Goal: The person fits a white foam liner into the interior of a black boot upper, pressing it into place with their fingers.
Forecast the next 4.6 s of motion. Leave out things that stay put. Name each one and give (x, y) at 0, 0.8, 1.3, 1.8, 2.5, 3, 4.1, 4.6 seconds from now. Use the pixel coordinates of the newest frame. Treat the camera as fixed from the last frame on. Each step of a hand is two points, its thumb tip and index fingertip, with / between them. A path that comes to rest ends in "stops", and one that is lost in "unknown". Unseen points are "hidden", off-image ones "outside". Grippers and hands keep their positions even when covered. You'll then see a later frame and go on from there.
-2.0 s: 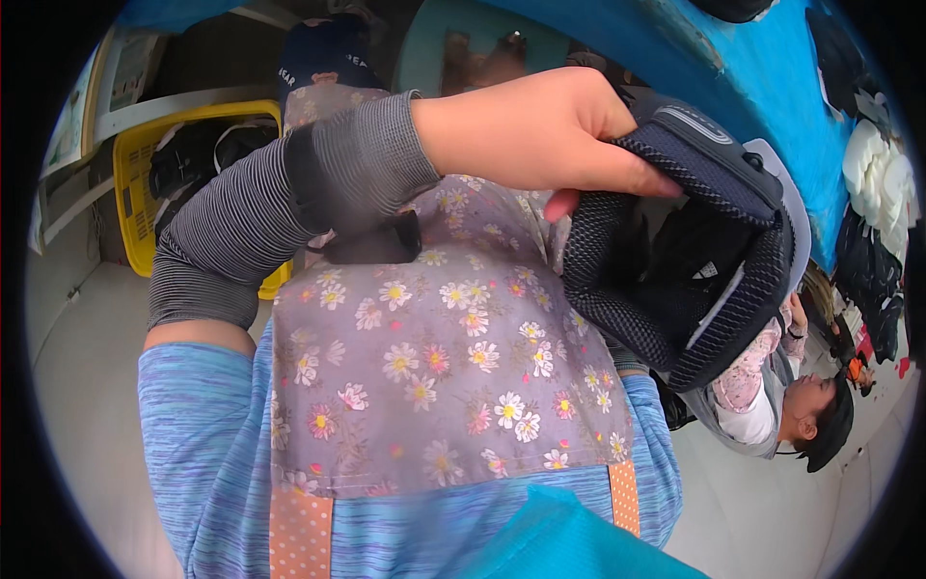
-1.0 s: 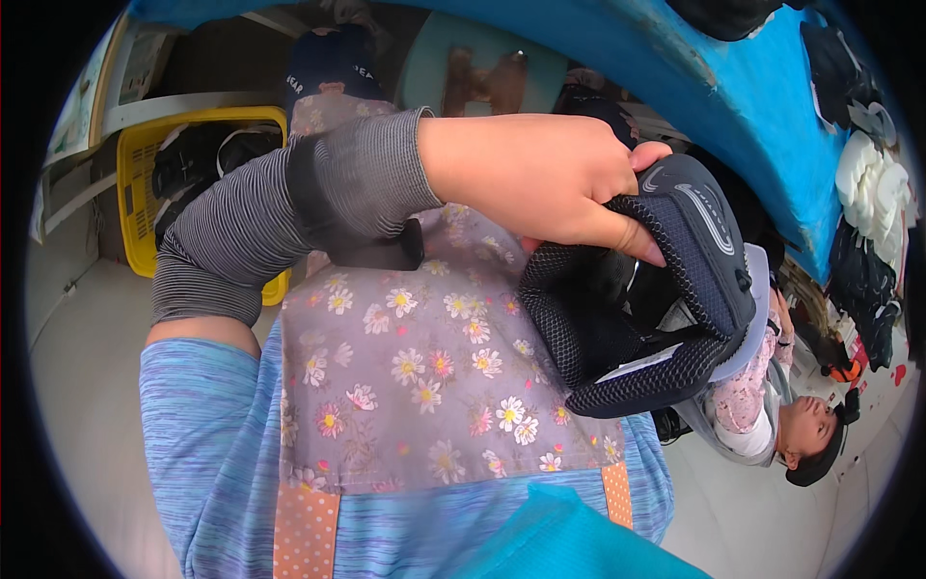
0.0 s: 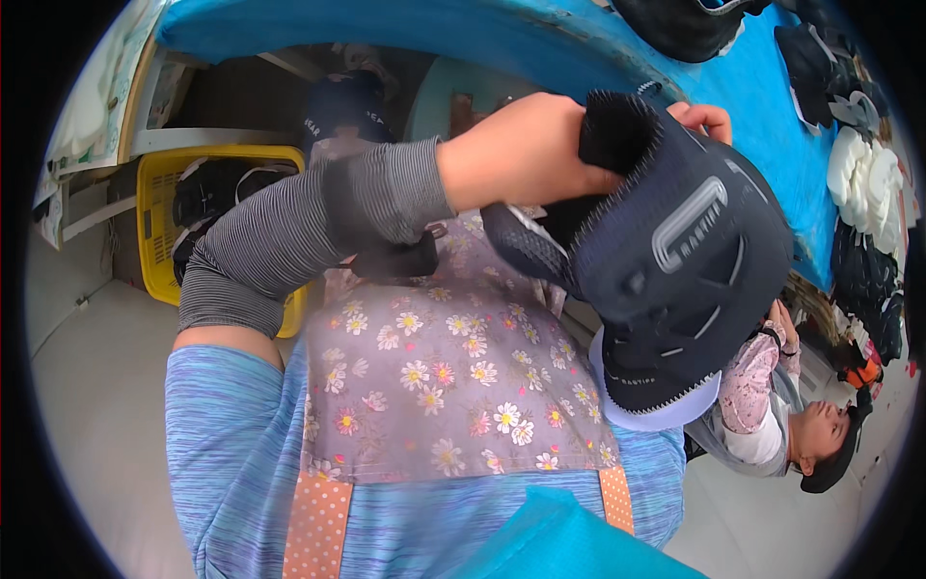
black boot upper with white toe edging: (668, 253) (673, 298) (638, 284) (632, 292) (627, 288) (612, 275) (626, 284) (640, 298)
left hand: (611, 187)/(597, 155) (580, 262)/(552, 227) (517, 245)/(508, 221) (521, 250)/(518, 224) (513, 255)/(518, 233) (508, 242)/(502, 196) (522, 251)/(537, 190) (538, 245)/(539, 215)
right hand: (690, 173)/(697, 144) (677, 186)/(655, 174) (614, 206)/(624, 204) (561, 224)/(566, 216) (565, 220)/(582, 214) (538, 202)/(542, 184) (562, 204)/(569, 189) (620, 189)/(637, 159)

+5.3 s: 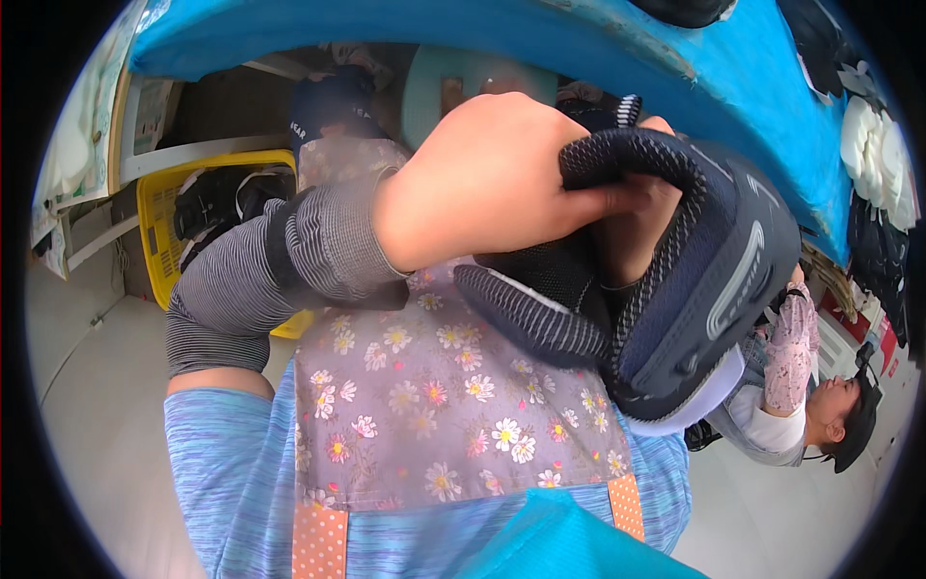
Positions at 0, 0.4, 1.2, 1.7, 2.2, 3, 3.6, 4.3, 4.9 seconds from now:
black boot upper with white toe edging: (673, 282) (665, 285) (669, 232) (649, 254) (658, 264) (655, 270) (658, 280) (678, 243) (686, 245)
left hand: (596, 209)/(594, 162) (609, 208)/(595, 171) (550, 175)/(521, 150) (556, 238)/(488, 203) (576, 282)/(557, 226) (552, 260)/(538, 221) (545, 260)/(554, 223) (574, 240)/(587, 222) (598, 264)/(537, 228)
right hand: (615, 120)/(610, 125) (605, 151)/(599, 139) (600, 120)/(625, 88) (626, 173)/(589, 179) (637, 190)/(598, 185) (661, 179)/(619, 142) (619, 193)/(626, 133) (599, 183)/(601, 135) (645, 162)/(600, 158)

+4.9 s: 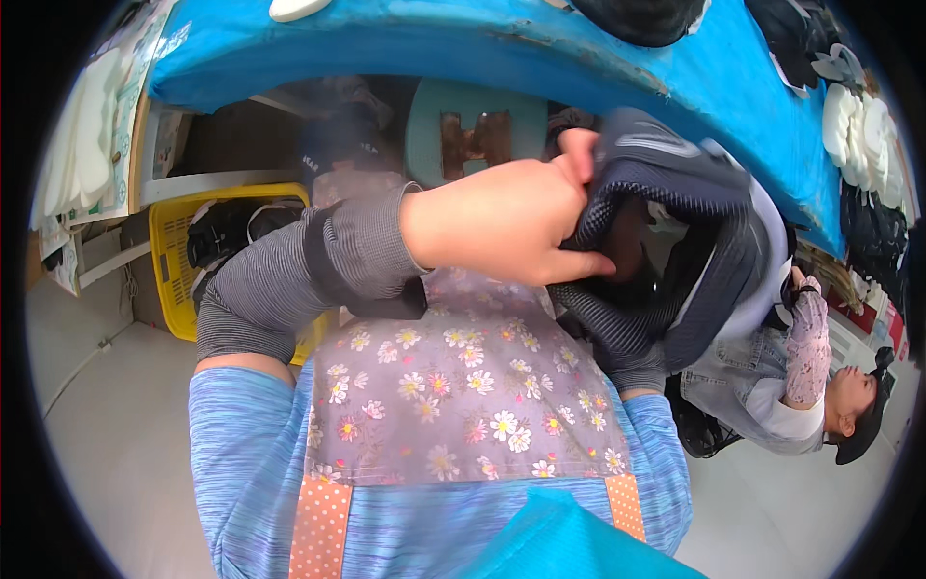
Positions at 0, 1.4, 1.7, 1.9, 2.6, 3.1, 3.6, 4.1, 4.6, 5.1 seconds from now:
black boot upper with white toe edging: (673, 243) (668, 201) (676, 206) (674, 244) (636, 244) (683, 218) (674, 287) (670, 293) (626, 297) (626, 282)
left hand: (595, 268)/(540, 241) (602, 217)/(580, 238) (582, 167)/(547, 173) (555, 128)/(560, 105) (556, 134)/(553, 122) (549, 135)/(533, 113) (577, 202)/(575, 168) (587, 165)/(588, 139) (586, 220)/(611, 186) (583, 212)/(609, 176)
right hand: (629, 173)/(591, 174) (598, 167)/(584, 132) (613, 148)/(608, 109) (625, 151)/(626, 107) (561, 127)/(578, 76) (588, 133)/(624, 90) (645, 191)/(630, 149) (629, 173)/(637, 123) (616, 182)/(622, 128) (622, 191)/(623, 145)

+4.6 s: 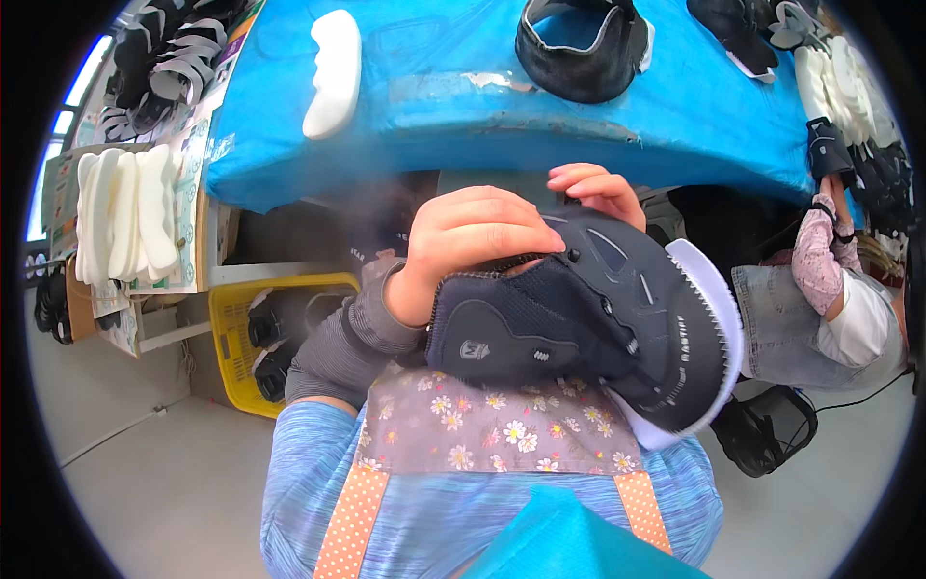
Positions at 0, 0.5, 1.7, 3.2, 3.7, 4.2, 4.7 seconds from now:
black boot upper with white toe edging: (593, 318) (591, 307) (527, 268) (524, 288) (515, 270) (523, 205) (627, 251)
left hand: (538, 268)/(550, 239) (539, 263)/(544, 233) (469, 264)/(498, 215) (482, 266)/(503, 244) (468, 263)/(484, 236) (458, 202)/(466, 171) (491, 196)/(508, 187)
right hand: (572, 233)/(569, 189) (580, 238)/(573, 202) (536, 289)/(529, 257) (540, 316)/(497, 273) (593, 244)/(580, 229) (598, 220)/(595, 191) (612, 208)/(609, 181)

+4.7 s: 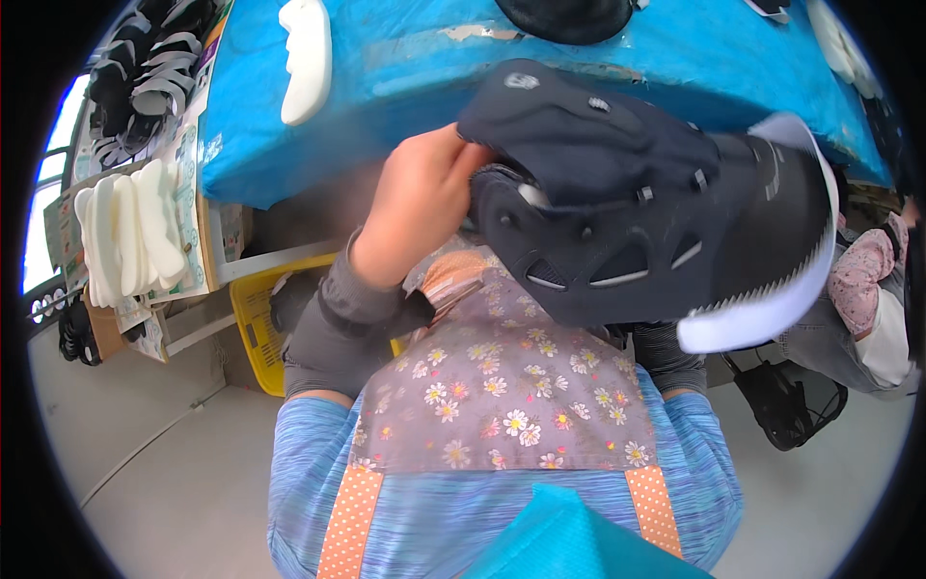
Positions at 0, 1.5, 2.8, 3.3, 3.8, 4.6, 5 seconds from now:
black boot upper with white toe edging: (644, 210) (593, 250) (592, 253) (595, 247) (600, 225) (676, 142) (723, 109)
left hand: (478, 159)/(497, 146) (572, 268)/(560, 242) (580, 286)/(566, 255) (579, 274)/(573, 248) (569, 234)/(564, 226) (586, 191)/(573, 165) (605, 206)/(586, 163)
right hand: (624, 160)/(618, 129) (596, 274)/(585, 249) (620, 311)/(575, 272) (584, 280)/(568, 259) (688, 244)/(722, 243) (707, 192)/(720, 151) (742, 193)/(762, 137)

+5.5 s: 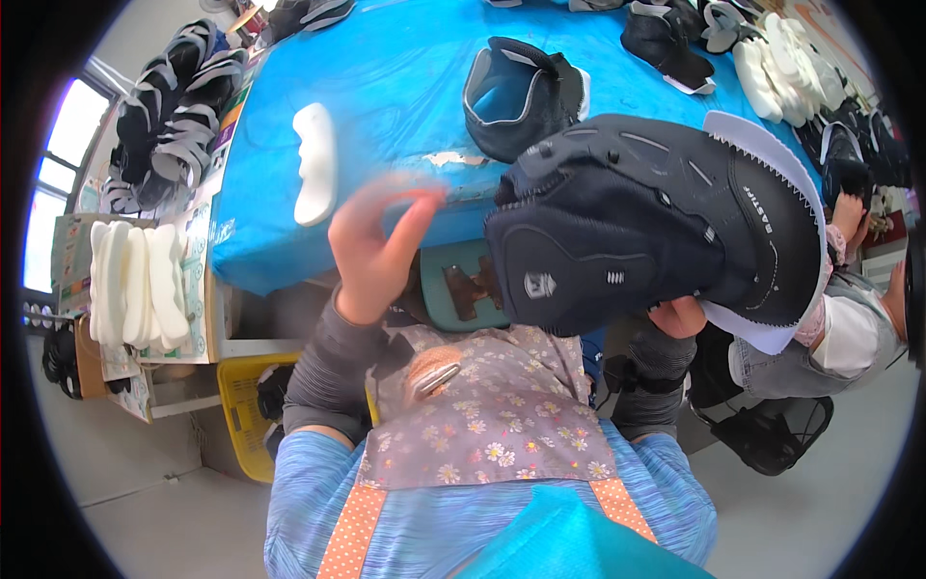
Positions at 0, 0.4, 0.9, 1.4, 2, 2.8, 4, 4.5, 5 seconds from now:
black boot upper with white toe edging: (651, 224) (636, 251) (595, 262) (564, 214) (564, 169) (529, 166) (255, 180) (240, 187) (232, 185)
left hand: (443, 225)/(447, 201) (507, 262)/(539, 216) (505, 262)/(509, 221) (487, 220)/(483, 173) (459, 159)/(502, 171) (489, 191)/(508, 193) (240, 230)/(229, 227) (258, 199)/(240, 199) (258, 195)/(236, 202)
right hand: (670, 300)/(674, 246) (634, 305)/(637, 244) (622, 318)/(623, 258) (615, 273)/(616, 218) (621, 195)/(604, 195) (526, 214)/(503, 204) (550, 252)/(542, 258) (556, 264)/(549, 270) (552, 269)/(545, 275)

